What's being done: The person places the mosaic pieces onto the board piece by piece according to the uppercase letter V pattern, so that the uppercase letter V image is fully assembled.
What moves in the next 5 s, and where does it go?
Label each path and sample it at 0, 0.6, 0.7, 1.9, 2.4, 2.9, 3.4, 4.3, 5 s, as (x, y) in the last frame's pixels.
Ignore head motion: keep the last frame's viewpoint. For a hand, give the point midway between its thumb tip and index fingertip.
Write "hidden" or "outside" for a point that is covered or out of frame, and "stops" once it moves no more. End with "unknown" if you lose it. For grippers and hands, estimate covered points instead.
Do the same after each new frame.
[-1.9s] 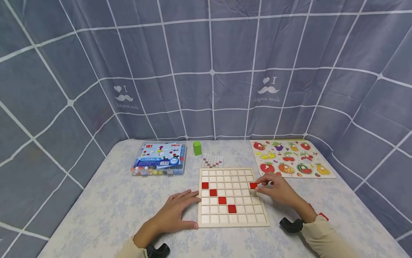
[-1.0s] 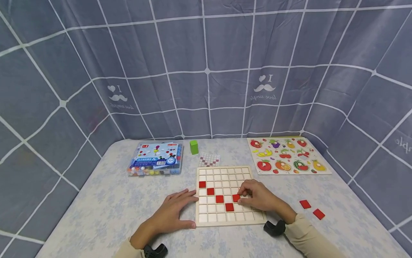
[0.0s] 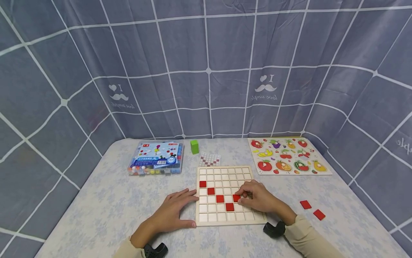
right hand: (235, 200) (234, 199) (234, 199) (235, 199) (236, 200) (269, 199) (311, 211) (321, 219) (318, 216)

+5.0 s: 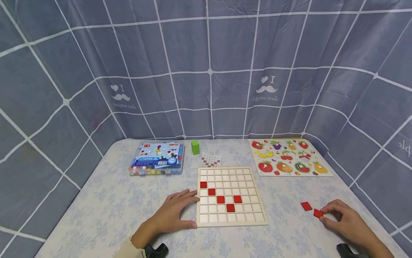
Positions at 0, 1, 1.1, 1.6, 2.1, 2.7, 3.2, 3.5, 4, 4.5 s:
red square mosaic tile: (318, 214) (255, 184) (250, 186) (244, 190) stops
right hand: (319, 217) (256, 188) (251, 188) (244, 193) (244, 193) (244, 193) (245, 193) (245, 193) (243, 193) (251, 191)

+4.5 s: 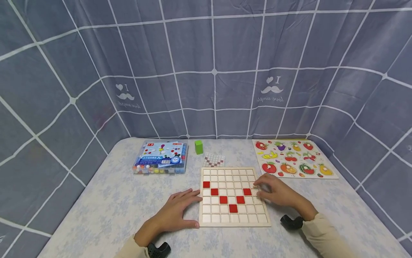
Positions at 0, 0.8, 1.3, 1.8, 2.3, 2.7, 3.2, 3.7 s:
red square mosaic tile: (311, 208) (311, 208) (310, 209) (309, 208) (307, 206) (297, 200) (270, 183) (253, 183)
right hand: (254, 192) (311, 209) (314, 212) (308, 209) (306, 209) (297, 202) (270, 186) (253, 185)

